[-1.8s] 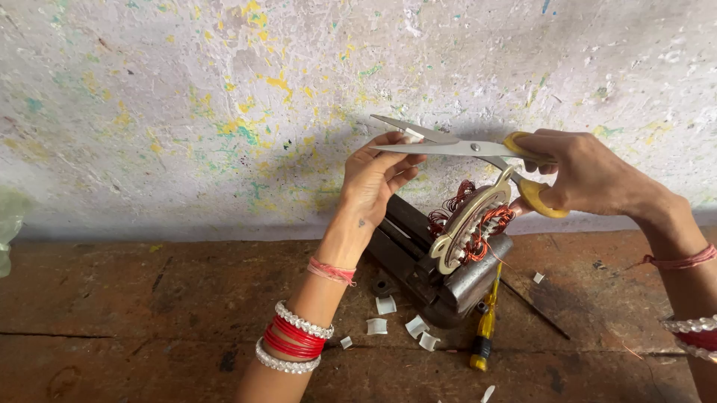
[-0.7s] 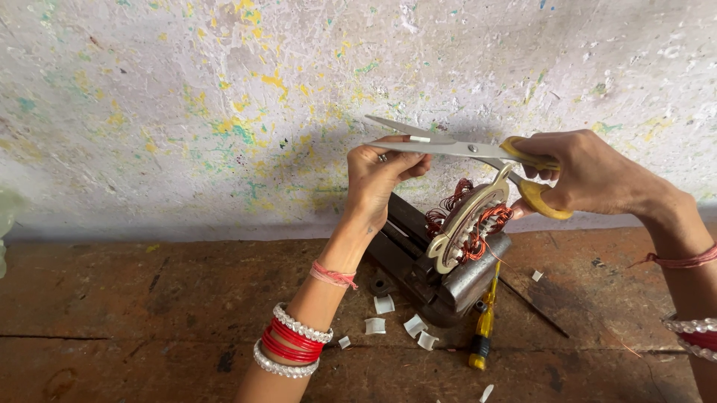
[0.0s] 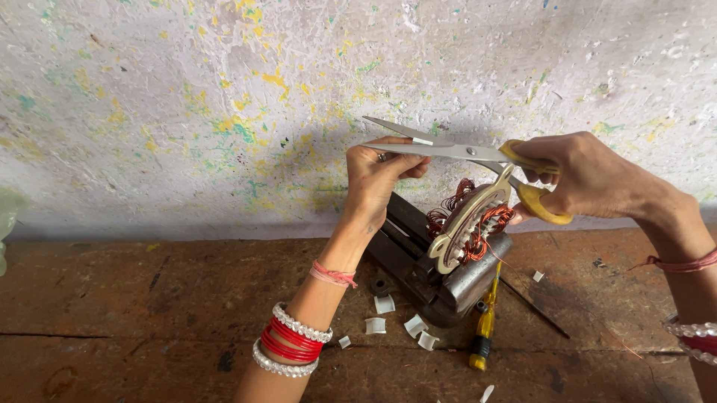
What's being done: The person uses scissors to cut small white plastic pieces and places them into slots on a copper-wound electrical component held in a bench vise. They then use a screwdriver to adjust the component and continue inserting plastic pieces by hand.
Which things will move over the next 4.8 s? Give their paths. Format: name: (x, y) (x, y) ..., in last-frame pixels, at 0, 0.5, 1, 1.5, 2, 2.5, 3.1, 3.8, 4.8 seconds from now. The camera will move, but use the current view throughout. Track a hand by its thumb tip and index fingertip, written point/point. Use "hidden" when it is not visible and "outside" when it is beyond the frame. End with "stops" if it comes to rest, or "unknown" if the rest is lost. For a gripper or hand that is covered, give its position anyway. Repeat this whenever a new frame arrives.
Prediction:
yellow-handled scissors: (487, 157) (487, 160) (490, 158) (560, 162) (590, 233) (578, 260) stops
small white plastic piece: (422, 142) (424, 145) (425, 154) (428, 160) (428, 156) (437, 156) (477, 161) (476, 163) (491, 155)
left hand: (419, 154)/(423, 147) (423, 156)/(425, 150) (427, 161)/(428, 151) (427, 163)/(427, 154) (430, 158)/(429, 158) (431, 155)/(434, 152) (473, 163)/(476, 138) (467, 160)/(465, 136) (485, 166)/(490, 138)
right hand: (522, 200)/(505, 154) (527, 202)/(514, 155) (530, 198)/(522, 153) (599, 192)/(594, 166) (614, 256)/(596, 232) (601, 256)/(586, 236) (475, 175)/(477, 147) (474, 189)/(480, 147) (499, 150)/(503, 151)

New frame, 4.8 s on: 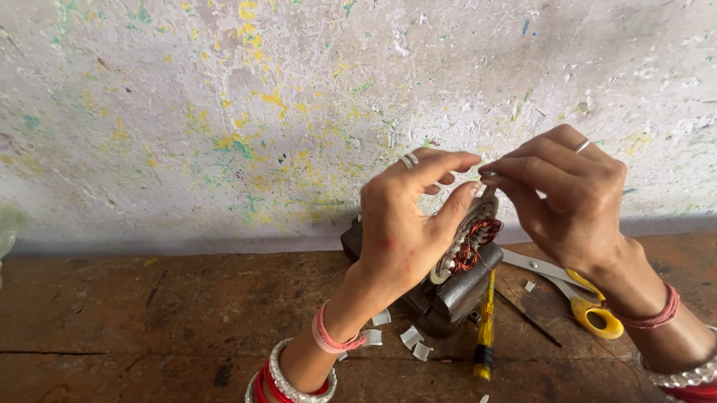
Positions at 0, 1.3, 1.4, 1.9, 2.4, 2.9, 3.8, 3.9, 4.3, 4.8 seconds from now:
small white plastic piece: (481, 175) (477, 181) (478, 180) (475, 177) hidden hidden (470, 175) (469, 173) (473, 182) (468, 192)
left hand: (475, 187)/(478, 160) (467, 181)/(468, 179) (468, 178)/(471, 176) (465, 179)/(469, 168) (470, 200)/(480, 177) (470, 205)/(471, 179) (469, 185)/(466, 165) (468, 183)/(463, 163) (469, 180)/(465, 176) (471, 202)/(463, 184)
right hand: (489, 169)/(493, 169) (471, 188)/(477, 166) (474, 189)/(479, 166) (478, 182)/(482, 167) (487, 178)/(487, 171) (482, 183)/(482, 172) (486, 177)/(482, 165) (482, 178)/(478, 161) (478, 188)/(490, 176) (477, 196)/(480, 183)

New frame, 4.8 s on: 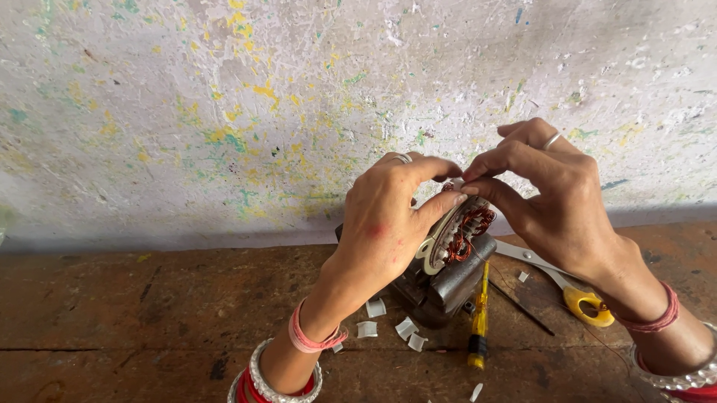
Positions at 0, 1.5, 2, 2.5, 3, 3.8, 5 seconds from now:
small white plastic piece: (458, 185) (464, 190) (459, 182) (461, 178) (460, 182) (461, 175) (482, 245)
left hand: (461, 194)/(453, 176) (457, 189)/(459, 182) (451, 183)/(447, 172) (451, 180)/(447, 170) (456, 184)/(451, 178) (450, 178)/(450, 165) (414, 227)/(436, 222)
right hand: (467, 188)/(470, 176) (466, 201)/(478, 188) (462, 194)/(471, 172) (463, 192)/(468, 170) (466, 192)/(469, 179) (473, 184)/(480, 169) (498, 249)/(499, 245)

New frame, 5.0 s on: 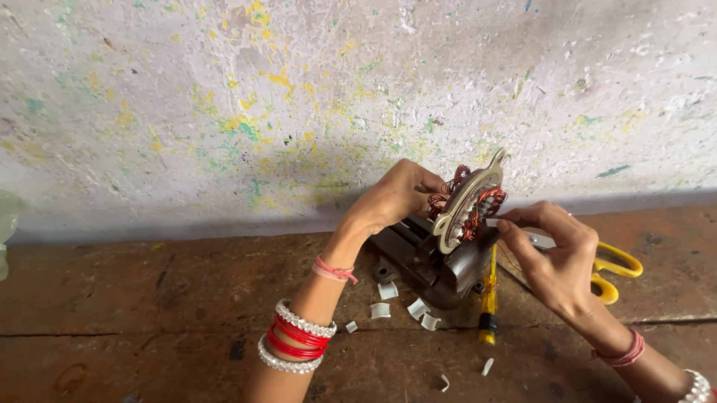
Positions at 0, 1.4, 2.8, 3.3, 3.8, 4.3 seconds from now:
right hand: (509, 225)/(509, 222) (496, 228)/(500, 229) (485, 236)/(487, 225) (482, 231)/(492, 219) (492, 231)/(495, 219) (493, 228)/(497, 222)

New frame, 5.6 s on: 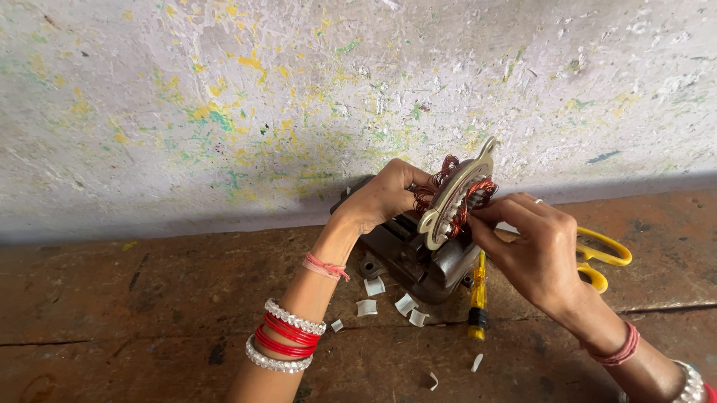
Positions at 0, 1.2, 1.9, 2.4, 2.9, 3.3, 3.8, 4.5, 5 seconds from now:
small white plastic piece: hidden hidden (476, 221) (493, 233) (488, 218) (484, 204) (478, 182) (455, 162) (452, 176)
left hand: (423, 209)/(446, 201) (422, 210)/(448, 202) (437, 207)/(453, 198) (435, 174)/(434, 171) (494, 275)/(510, 244) (526, 216)/(549, 194) (477, 171)/(480, 165) (441, 153)/(444, 135) (441, 161)/(444, 152)
right hand: (475, 219)/(478, 215) (495, 223)/(491, 214) (491, 226)/(494, 217) (517, 234)/(517, 233) (502, 263)/(503, 259) (522, 249)/(549, 220) (499, 181)/(502, 173) (466, 157)/(477, 137) (466, 175)/(471, 152)

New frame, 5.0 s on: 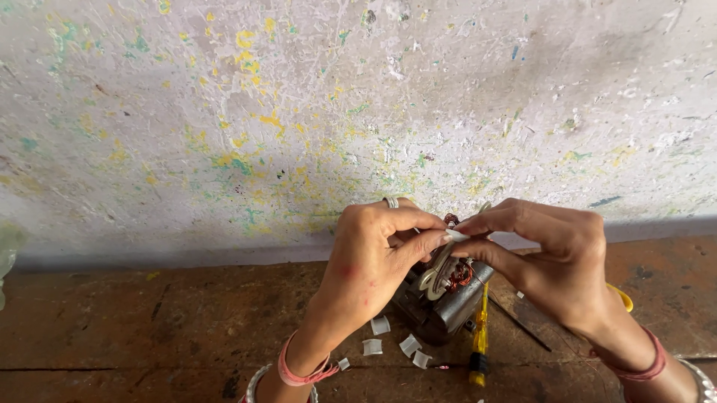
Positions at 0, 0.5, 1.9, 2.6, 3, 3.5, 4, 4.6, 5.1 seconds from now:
small white plastic piece: (456, 235) (458, 236) hidden (355, 311) (355, 311) (374, 284) (405, 240) (453, 230) (455, 229)
left hand: (443, 237)/(445, 227) (447, 237)/(451, 218) (433, 219)/(435, 191) (371, 283)/(371, 266) (353, 294)/(349, 279) (352, 317)/(348, 311) (396, 244)/(401, 226) (442, 232)/(434, 194) (445, 231)/(451, 228)
right hand: (466, 249)/(470, 230) (476, 245)/(468, 222) (475, 225)/(476, 215) (486, 219)/(485, 212) (491, 211)/(490, 212) (491, 206)/(489, 205) (499, 199)/(496, 196) (449, 251)/(447, 211) (454, 249)/(455, 212)

